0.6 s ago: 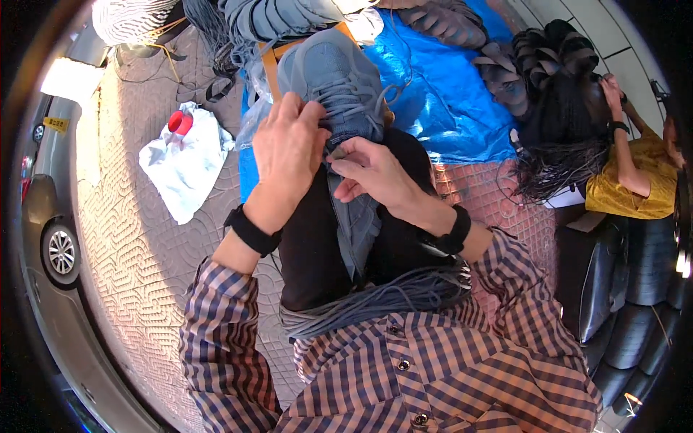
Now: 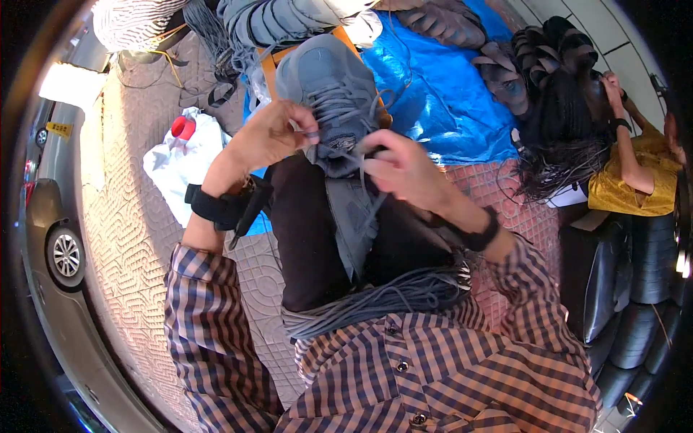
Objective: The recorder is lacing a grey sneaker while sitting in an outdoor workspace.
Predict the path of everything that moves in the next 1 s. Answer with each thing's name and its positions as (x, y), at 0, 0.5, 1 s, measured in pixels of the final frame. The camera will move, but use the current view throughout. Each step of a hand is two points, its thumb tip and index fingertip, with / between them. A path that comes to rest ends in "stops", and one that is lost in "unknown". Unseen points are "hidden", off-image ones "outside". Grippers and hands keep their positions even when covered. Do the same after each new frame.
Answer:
grey shoelace: (362, 168) (373, 163) (380, 157)
left hand: (308, 147)/(313, 134) (364, 152)/(365, 145) (371, 138)/(374, 140)
right hand: (367, 170)/(362, 157) (367, 131)/(369, 113) (386, 113)/(385, 99)

